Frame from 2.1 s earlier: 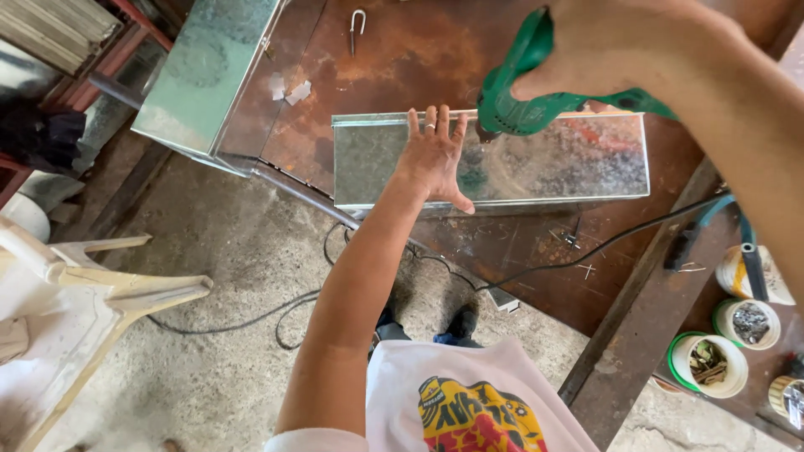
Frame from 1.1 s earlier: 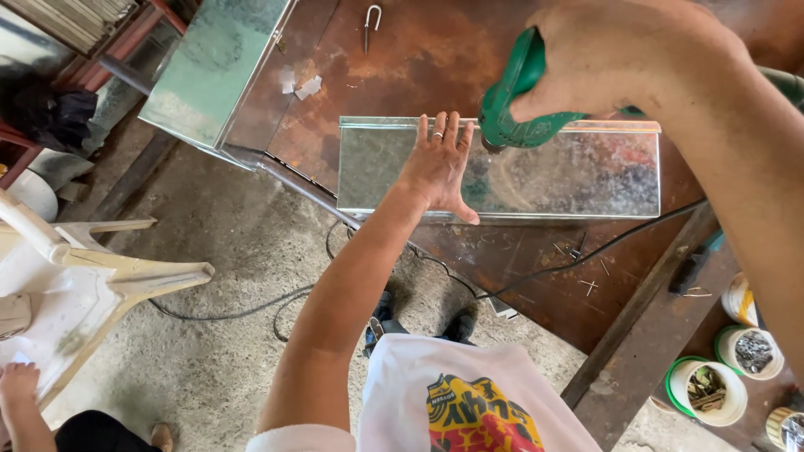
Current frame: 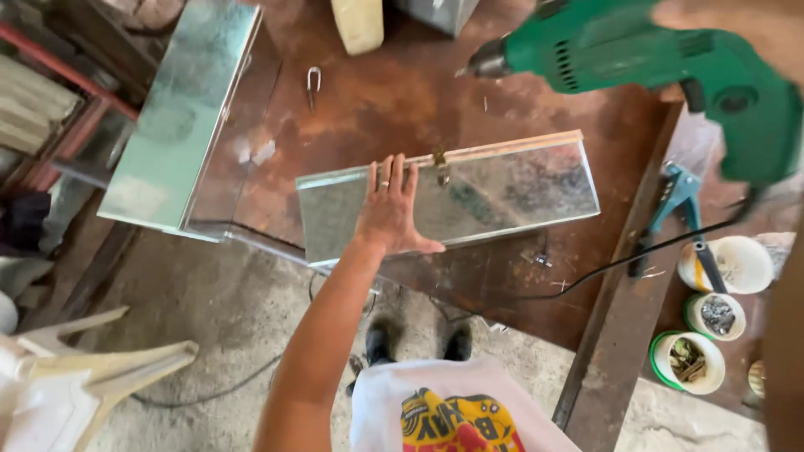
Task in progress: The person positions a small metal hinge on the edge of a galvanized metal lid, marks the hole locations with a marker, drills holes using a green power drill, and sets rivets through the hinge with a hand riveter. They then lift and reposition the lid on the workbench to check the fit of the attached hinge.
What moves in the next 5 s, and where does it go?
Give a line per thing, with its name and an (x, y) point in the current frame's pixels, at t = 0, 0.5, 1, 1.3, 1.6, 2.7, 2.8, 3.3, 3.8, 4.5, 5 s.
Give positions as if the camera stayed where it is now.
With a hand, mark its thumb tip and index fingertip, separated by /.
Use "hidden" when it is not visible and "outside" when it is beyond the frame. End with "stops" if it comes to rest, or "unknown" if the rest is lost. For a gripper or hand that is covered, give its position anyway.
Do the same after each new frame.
galvanized metal box with brass latch: (448, 201) (442, 197) (427, 195) (455, 189) stops
green power drill: (634, 60) (614, 190) (607, 198) stops
teal hand riveter: (676, 207) (676, 207) (676, 207) (717, 204) (722, 138) (476, 123) (475, 128) (457, 147) (450, 143) (429, 164) (417, 165)
white tub of rivets: (729, 266) (729, 266) (729, 266) (729, 266) (729, 266) (749, 237) (653, 255) (567, 287) (561, 279) stops
small silver rivet: hidden hidden hidden hidden hidden hidden hidden hidden (569, 264) (494, 92) (473, 100)
left hand: (441, 249)/(411, 163) (435, 251)/(414, 160) (447, 220)/(401, 161) (468, 158)/(452, 155) (668, 153)/(645, 167) (445, 151)/(439, 167) (437, 161)/(428, 180) (416, 174)/(404, 179) (413, 169)/(393, 180) (403, 186)/(388, 190) (392, 194)/(374, 197)
right hand: (669, 28)/(652, 38) (635, 166)/(615, 178) (652, 194)/(696, 200) (675, 209)/(713, 222) (669, 148)/(650, 147) (695, 261)/(700, 263) (628, 287)/(622, 288) (561, 284)/(562, 271) (575, 262)/(574, 254) (507, 80)/(511, 73) (485, 87)/(485, 79)

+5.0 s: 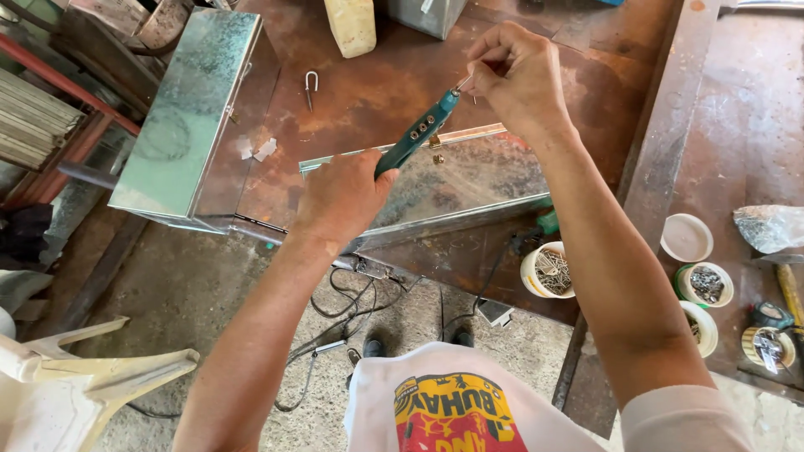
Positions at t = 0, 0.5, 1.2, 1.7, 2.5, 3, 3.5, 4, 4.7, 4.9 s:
teal hand riveter: (415, 136) (453, 116) (479, 178) (470, 178) (472, 179) (485, 172) (466, 190) (548, 224) (691, 376) (697, 410)
small silver rivet: (462, 84) (473, 37) hidden hidden hidden hidden hidden (520, 174) (614, 262) (652, 294)
left hand: (390, 173)/(373, 179) (426, 156)/(418, 173) (436, 225)/(414, 142) (430, 225)/(426, 148) (429, 226)/(423, 153) (433, 223)/(423, 150) (430, 167)/(433, 154) (509, 166)/(508, 165) (609, 249)/(602, 253) (649, 281)/(641, 283)
right hand: (472, 73)/(472, 63) (465, 132)/(447, 134) (468, 196)/(475, 206) (460, 197)/(478, 206) (450, 186)/(479, 163) (458, 170)/(474, 144) (460, 177)/(468, 183) (551, 212)/(553, 218) (703, 359)/(698, 373) (708, 398)/(698, 411)

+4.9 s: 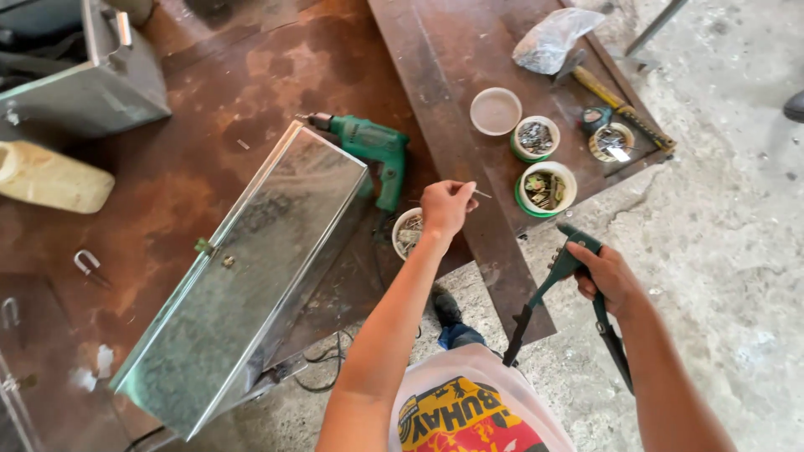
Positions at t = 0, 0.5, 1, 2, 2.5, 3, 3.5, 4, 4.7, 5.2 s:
teal hand riveter: (573, 260) (580, 258) (550, 275) (291, 315) (272, 341) (193, 311) (116, 324) (54, 328) (259, 238) (246, 255)
small silver rivet: (482, 193) (422, 215) (516, 201) hidden hidden hidden hidden hidden hidden hidden
small silver rivet: hidden hidden hidden hidden (393, 229) (171, 268) (68, 288) outside hidden hidden
left hand: (472, 186)/(470, 191) (420, 217)/(422, 225) (506, 195)/(505, 197) (292, 336)/(294, 347) (278, 362)/(278, 366) (201, 348)/(196, 353) (135, 355)/(122, 375) (60, 361)/(100, 372) (272, 316)/(192, 262) (271, 306)/(201, 260)
right hand: (573, 243)/(575, 257) (578, 245)/(581, 258) (548, 261)/(552, 274) (402, 240)/(400, 235) (394, 236)/(392, 225) (173, 260)/(175, 244) (76, 283)/(66, 274) (97, 352)/(81, 332) (249, 251)/(267, 226) (250, 272)/(263, 254)

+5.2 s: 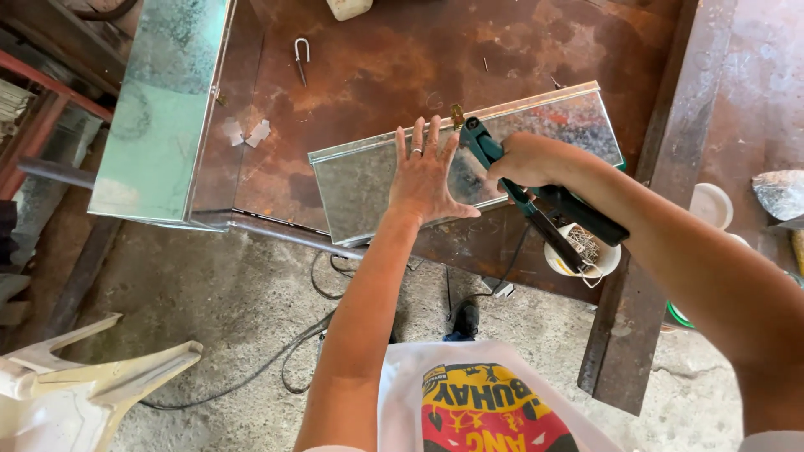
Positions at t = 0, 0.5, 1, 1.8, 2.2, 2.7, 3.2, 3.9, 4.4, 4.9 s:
teal hand riveter: (496, 161) (493, 165) (498, 168) (488, 184) (498, 180) (501, 175) (485, 181) (667, 78) (663, 128) (636, 133)
left hand: (475, 215)/(455, 134) (473, 216)/(447, 128) (461, 78)/(488, 121) (450, 77)/(473, 130) (445, 72)/(469, 130) (456, 72)/(477, 130) (465, 70)/(476, 123) (474, 138)/(465, 114) (465, 123)/(438, 108) (458, 141)/(458, 130)
right hand: (495, 176)/(500, 170) (491, 184)/(502, 175) (474, 183)/(492, 184) (511, 240)/(521, 239) (519, 241)/(529, 245) (518, 213)/(531, 219) (502, 263)/(509, 269) (685, 124)/(682, 135) (677, 178)/(688, 176) (493, 214)/(480, 114)

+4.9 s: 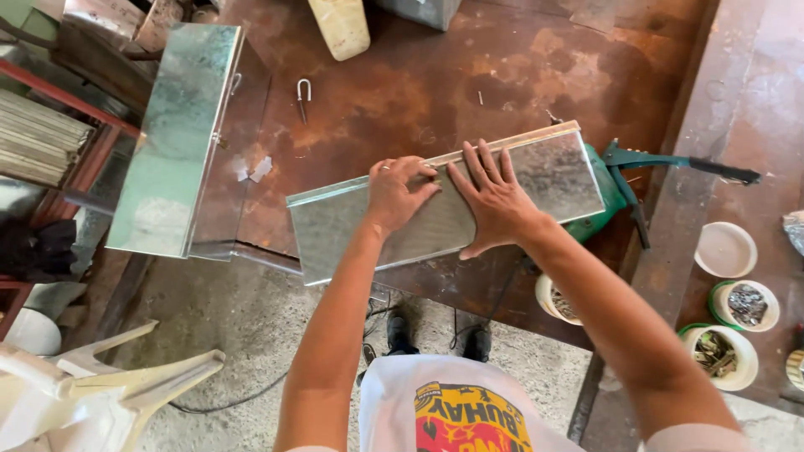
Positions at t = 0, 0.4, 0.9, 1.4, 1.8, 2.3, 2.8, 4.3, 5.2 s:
galvanized metal box with brass latch: (446, 205) (419, 198) (422, 203) (434, 204) (436, 217) (377, 208) (265, 113) (240, 183) (240, 183)
galvanized metal box: (182, 141) (182, 141) (182, 141) (182, 141) (182, 141) (182, 141) (182, 141) (184, 139) (329, 158)
left hand: (434, 187)/(434, 177) (429, 195)/(423, 166) (402, 188)/(374, 191) (434, 270)/(430, 185) (432, 261)/(422, 178) (254, 206)/(278, 198) (236, 193)/(229, 192) (133, 214)/(131, 220) (297, 276)/(294, 264)
right hand: (468, 259)/(452, 163) (464, 260)/(445, 167) (467, 268)/(447, 167) (467, 262)/(438, 176) (457, 253)/(447, 197) (542, 113)/(552, 147) (475, 74)/(475, 78) (220, 105)/(241, 121) (362, 109)/(367, 119)

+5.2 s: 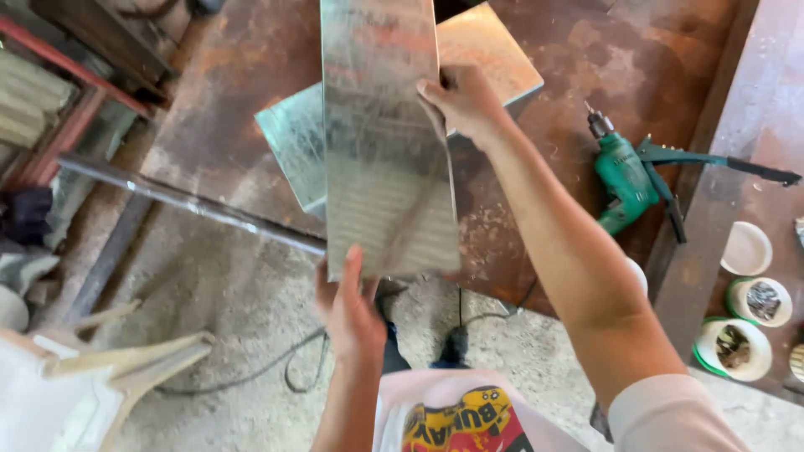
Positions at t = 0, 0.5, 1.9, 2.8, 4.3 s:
galvanized metal box with brass latch: (308, 144) (308, 144) (308, 144) (304, 54) (183, 124)
galvanized metal box: (387, 138) (467, 76) (441, 223) (467, 210) (446, 209)
left hand: (355, 262)/(344, 250) (401, 176)/(392, 175) (320, 322)/(315, 312) (242, 156)/(250, 174) (309, 256)/(320, 283)
right hand: (426, 88)/(430, 99) (469, 196)/(503, 112) (559, 171)/(560, 174) (483, 32)/(497, 42) (552, 174)/(567, 182)

